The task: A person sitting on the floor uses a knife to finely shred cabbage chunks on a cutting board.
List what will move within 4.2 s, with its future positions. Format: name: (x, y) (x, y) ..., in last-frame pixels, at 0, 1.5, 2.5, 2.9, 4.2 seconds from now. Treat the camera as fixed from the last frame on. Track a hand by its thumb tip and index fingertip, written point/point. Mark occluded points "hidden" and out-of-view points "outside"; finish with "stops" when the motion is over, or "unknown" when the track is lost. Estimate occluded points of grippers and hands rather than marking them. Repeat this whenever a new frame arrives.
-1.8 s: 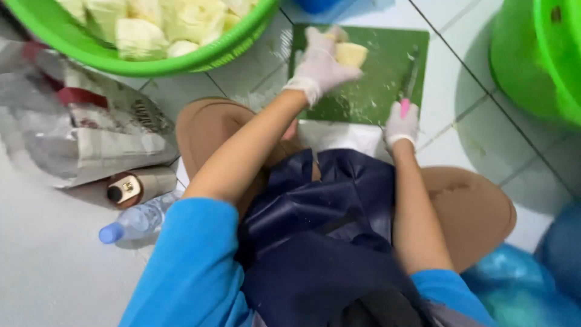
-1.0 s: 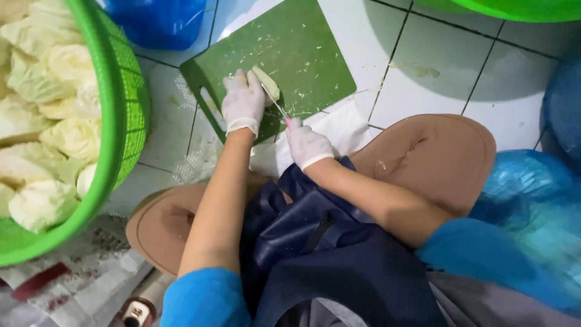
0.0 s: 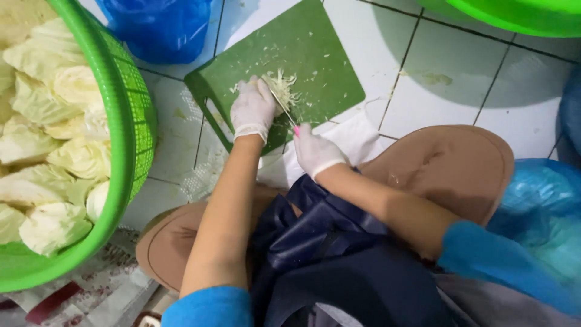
knife with pink handle: (286, 112) (278, 113) (283, 102) (273, 98) (276, 109)
pale cabbage chunk: (266, 95) (260, 99) (251, 97) (257, 101) (254, 104)
left hand: (262, 82)/(255, 79) (257, 86)/(250, 80) (253, 96)/(238, 86) (257, 93)/(249, 89) (250, 90)/(247, 89)
right hand: (295, 137)/(305, 141) (286, 132)/(293, 132) (292, 123)/(297, 123) (295, 131)/(296, 130) (298, 137)/(297, 135)

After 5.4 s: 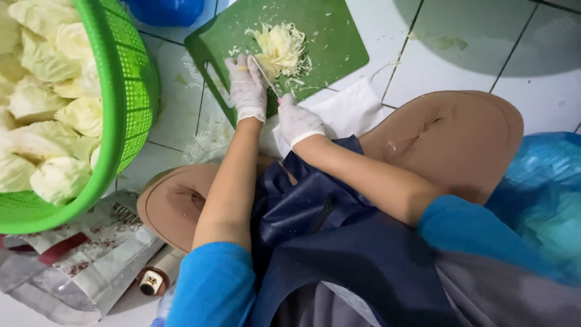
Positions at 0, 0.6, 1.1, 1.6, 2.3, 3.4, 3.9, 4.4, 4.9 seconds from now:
knife with pink handle: (269, 82) (270, 85) (270, 86) (273, 84) (273, 68) (276, 78) (278, 76) (272, 89) (275, 86)
pale cabbage chunk: (256, 75) (258, 77) (258, 77) (260, 75) (262, 73) (263, 78) (243, 77) (257, 73) (256, 79)
left hand: (251, 60)/(251, 59) (252, 59)/(244, 56) (251, 65)/(244, 57) (246, 62)/(243, 63) (249, 63)/(244, 55) (252, 65)/(252, 64) (242, 68)/(238, 66) (254, 85)/(242, 65) (249, 83)/(243, 69)
right hand: (283, 110)/(288, 106) (285, 108)/(289, 109) (290, 110)/(292, 110) (284, 105)/(291, 103) (287, 92)/(296, 93) (292, 92)/(296, 101) (288, 97)/(298, 92) (293, 112)/(293, 106) (295, 105)/(293, 101)

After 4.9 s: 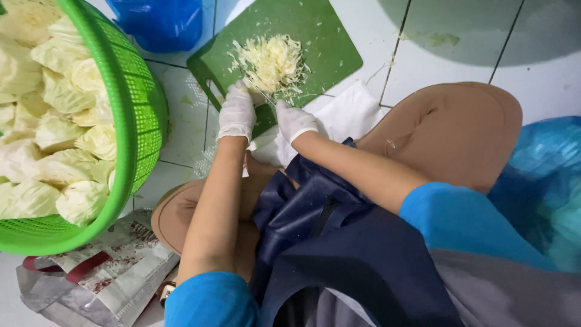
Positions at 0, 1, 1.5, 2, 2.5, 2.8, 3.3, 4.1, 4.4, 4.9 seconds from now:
knife with pink handle: (269, 99) (262, 97) (257, 94) (265, 93) (262, 96) (266, 90) (261, 91) (261, 105) (287, 108) (269, 94)
pale cabbage chunk: (251, 94) (252, 94) (251, 93) (249, 96) (253, 89) (255, 91) (252, 91) (254, 93) (257, 93) (264, 92)
left hand: (245, 99)/(239, 86) (247, 108)/(241, 86) (247, 109)/(239, 87) (251, 104)/(245, 95) (250, 98)/(245, 86) (250, 104)/(245, 92) (254, 99)/(250, 103) (244, 101)/(242, 90) (268, 112)/(276, 107) (257, 96)/(250, 90)
right hand: (289, 115)/(287, 112) (277, 115)/(285, 117) (272, 112)/(281, 112) (276, 108)/(286, 108) (276, 113)/(285, 111) (277, 105)/(288, 107) (276, 110)/(283, 104) (269, 116)/(281, 120) (299, 112)/(306, 129) (284, 116)/(293, 115)

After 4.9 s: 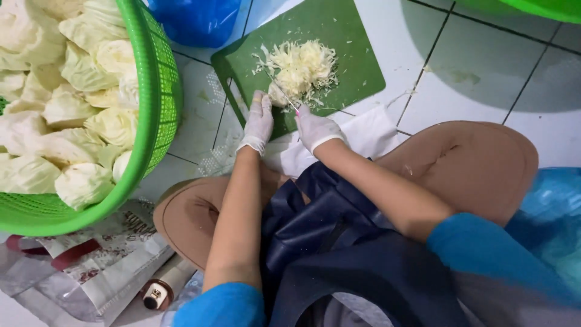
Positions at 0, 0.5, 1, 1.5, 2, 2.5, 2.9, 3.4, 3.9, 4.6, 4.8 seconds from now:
knife with pink handle: (286, 96) (285, 110) (284, 108) (280, 107) (278, 107) (278, 106) (273, 107) (276, 103) (282, 103) (294, 98) (289, 113)
pale cabbage chunk: (276, 94) (274, 99) (272, 98) (271, 102) (268, 97) (217, 57) hidden hidden hidden hidden hidden
pale cabbage chunk: (83, 185) (83, 185) (83, 185) (83, 185) (83, 185) (83, 185) (83, 185) (75, 178) (39, 201) (59, 179) (224, 101)
left hand: (269, 97)/(262, 91) (267, 94)/(260, 88) (266, 94)/(261, 90) (265, 98)/(259, 93) (264, 93)/(260, 88) (224, 68)/(229, 67) (200, 67)/(204, 46) (104, 153)/(54, 165) (51, 213)/(13, 196) (1, 220)/(25, 133) (173, 91)/(197, 75)
right hand: (298, 120)/(306, 120) (301, 121)/(303, 129) (292, 110)/(299, 126) (289, 125)/(298, 128) (293, 116)/(298, 130) (289, 123)/(299, 123) (287, 125)/(295, 118) (287, 119)/(302, 113) (294, 118)/(304, 119) (305, 117)/(315, 115) (302, 132)/(306, 127)

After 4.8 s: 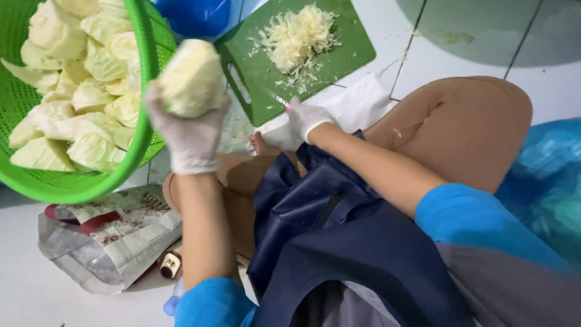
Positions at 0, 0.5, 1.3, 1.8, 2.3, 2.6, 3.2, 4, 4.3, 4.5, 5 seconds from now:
knife with pink handle: (280, 99) (300, 80) (274, 74) (280, 93) (285, 85) (289, 99) (283, 85) (284, 98) (283, 100) (282, 85) (281, 92)
pale cabbage chunk: (192, 78) (270, 90) (256, 77) (266, 85) (267, 88) (273, 92) (273, 91) (271, 98) (269, 98) (261, 98) (264, 83)
left hand: (148, 72)/(177, 61) (246, 73)/(264, 80) (272, 78)/(248, 74) (258, 73)/(254, 81) (256, 73)/(253, 83) (262, 72)/(257, 74) (262, 73)/(259, 73) (258, 77)/(256, 79) (257, 76)/(255, 84) (252, 82)/(243, 84) (258, 79)/(234, 67)
right hand: (292, 116)/(298, 112) (304, 91)/(311, 90) (285, 97)/(295, 96) (298, 110)/(303, 108) (295, 105)/(307, 106) (310, 118)/(311, 118) (296, 102)/(301, 101) (296, 117)/(307, 120) (299, 122)/(305, 120) (295, 102)/(304, 102) (297, 110)/(299, 110)

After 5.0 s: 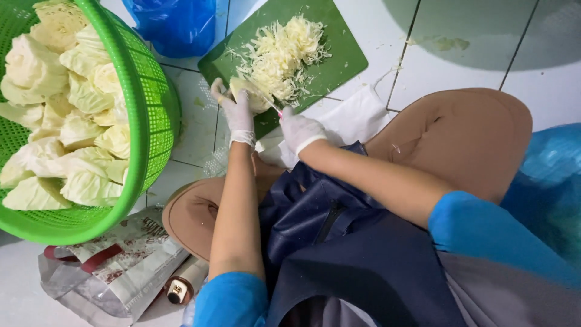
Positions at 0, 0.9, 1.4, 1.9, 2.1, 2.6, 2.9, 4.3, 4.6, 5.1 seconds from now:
left hand: (244, 90)/(219, 80) (236, 74)/(227, 78) (235, 74)/(230, 78) (231, 77)/(221, 79) (234, 74)/(223, 73) (248, 93)/(234, 92) (236, 91)/(233, 95) (241, 87)/(234, 89) (244, 88)/(235, 90) (239, 88)/(231, 92)
right hand: (289, 121)/(291, 119) (290, 119)/(291, 115) (285, 136)/(290, 124) (284, 116)/(290, 118) (288, 124)/(292, 123) (279, 116)/(287, 118) (290, 134)/(292, 132) (282, 125)/(292, 127) (281, 124)/(291, 126) (293, 123)/(294, 123)

